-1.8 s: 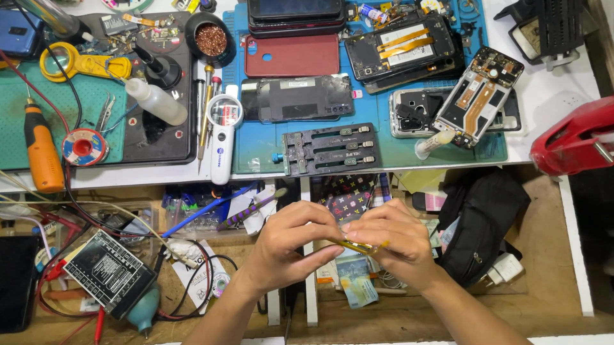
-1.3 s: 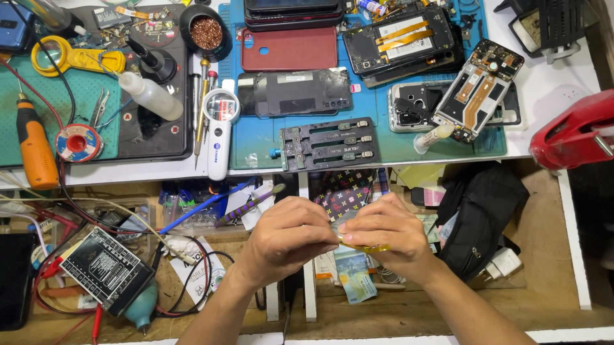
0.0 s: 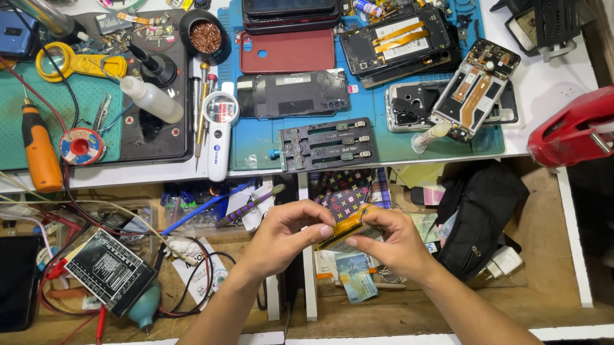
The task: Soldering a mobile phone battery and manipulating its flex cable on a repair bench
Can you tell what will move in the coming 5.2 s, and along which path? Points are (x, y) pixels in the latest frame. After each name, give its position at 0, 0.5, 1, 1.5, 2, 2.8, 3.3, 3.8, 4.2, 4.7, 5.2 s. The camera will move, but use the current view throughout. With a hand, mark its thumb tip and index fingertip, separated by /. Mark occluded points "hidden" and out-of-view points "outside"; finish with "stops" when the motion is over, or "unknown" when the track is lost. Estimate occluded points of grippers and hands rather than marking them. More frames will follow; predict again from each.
silver phone battery with yellow tape: (343, 231) (349, 231) (353, 220) (365, 210) (361, 209) (348, 232) (342, 246) (343, 236) (346, 242) stops
left hand: (331, 231)/(334, 224) (329, 228)/(340, 226) (341, 229)/(336, 221) (337, 231)/(344, 221) (334, 219)/(320, 200) (330, 234)/(323, 185) (321, 229)/(324, 199) (322, 210)/(323, 210) (330, 215)/(328, 211) (328, 214)/(330, 216) (327, 214)/(330, 222)
right hand: (344, 241)/(347, 234) (341, 239)/(348, 233) (344, 230)/(346, 220) (362, 233)/(362, 231) (346, 234)/(345, 232) (345, 255)/(352, 225) (336, 237)/(329, 225) (337, 224)/(333, 218) (342, 215)/(338, 228) (334, 215)/(331, 231) (342, 214)/(342, 230)

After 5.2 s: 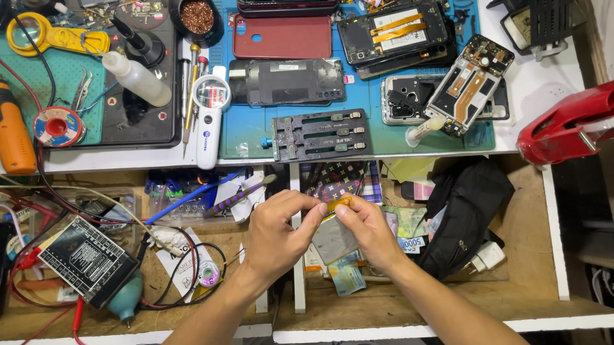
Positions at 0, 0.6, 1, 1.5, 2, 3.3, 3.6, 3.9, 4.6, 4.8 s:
left hand: (322, 205)/(324, 213) (327, 214)/(329, 210) (323, 210)/(320, 216) (331, 227)/(329, 217) (324, 219)/(327, 218) (316, 218)/(323, 212) (319, 215)/(321, 214) (326, 219)/(323, 218) (326, 225)/(332, 221) (330, 231)/(334, 225)
right hand: (336, 205)/(335, 221) (329, 218)/(335, 229) (328, 225)/(334, 230) (331, 224)/(330, 229) (332, 219)/(335, 230) (328, 215)/(330, 227) (331, 209)/(328, 219) (336, 212)/(331, 220) (342, 212)/(334, 221) (347, 216)/(340, 225)

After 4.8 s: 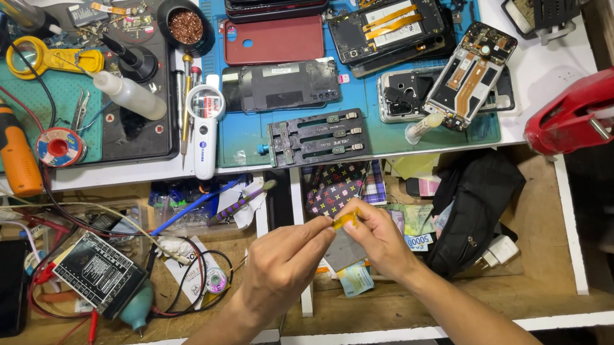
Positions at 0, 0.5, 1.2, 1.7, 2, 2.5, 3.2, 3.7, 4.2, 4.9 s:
silver phone battery with yellow tape: (343, 244) (335, 250) (345, 252) (347, 256) (348, 257) (343, 252) (338, 239) (334, 235) (339, 231) (343, 226)
left hand: (326, 239)/(331, 232) (318, 229)/(326, 225) (326, 236)/(329, 231) (324, 243)/(332, 236) (340, 255)/(334, 242) (332, 241)/(333, 233) (326, 236)/(326, 225) (324, 237)/(323, 222) (321, 235)/(319, 224) (328, 225)/(324, 224)
right hand: (346, 221)/(340, 229) (334, 230)/(331, 218) (343, 229)/(346, 226) (352, 237)/(349, 232) (355, 240)/(354, 237) (353, 243)/(351, 242) (348, 233)/(342, 229) (340, 236)/(344, 233) (341, 235)/(345, 226) (344, 228)/(343, 221)

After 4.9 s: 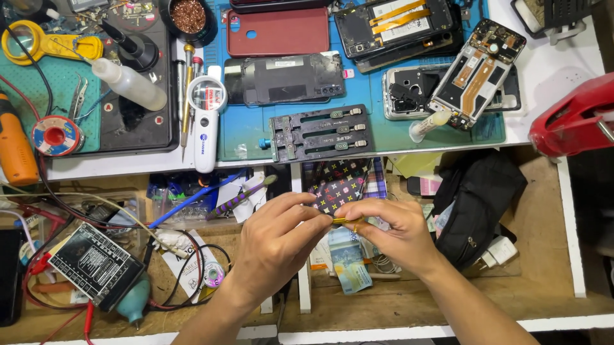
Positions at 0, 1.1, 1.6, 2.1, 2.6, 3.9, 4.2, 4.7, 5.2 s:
silver phone battery with yellow tape: (344, 223) (343, 231) (340, 233) (340, 226) (365, 221) (335, 239) (334, 240) (338, 229) (336, 227)
left hand: (330, 222)/(325, 221) (325, 226)/(327, 220) (318, 219)/(320, 214) (324, 229)/(323, 205) (321, 250)/(325, 244) (313, 223)/(314, 221) (313, 220)/(314, 219) (323, 217)/(327, 200) (319, 219)/(322, 208)
right hand: (345, 225)/(344, 218) (340, 217)/(341, 203) (335, 223)/(333, 199) (350, 229)/(345, 220) (354, 258)/(354, 256) (329, 219)/(329, 204) (330, 215)/(331, 204) (337, 211)/(341, 200) (333, 217)/(331, 203)

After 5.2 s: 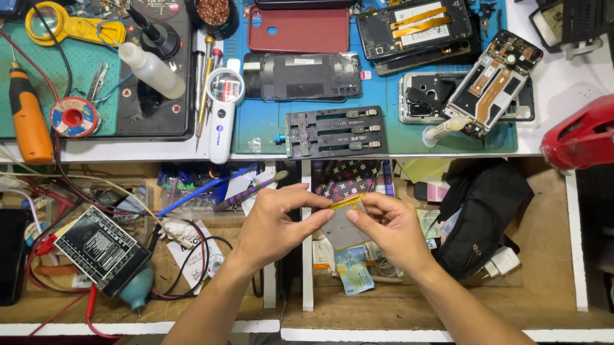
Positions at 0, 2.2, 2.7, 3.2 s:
silver phone battery with yellow tape: (346, 223) hidden (421, 183) (427, 197)

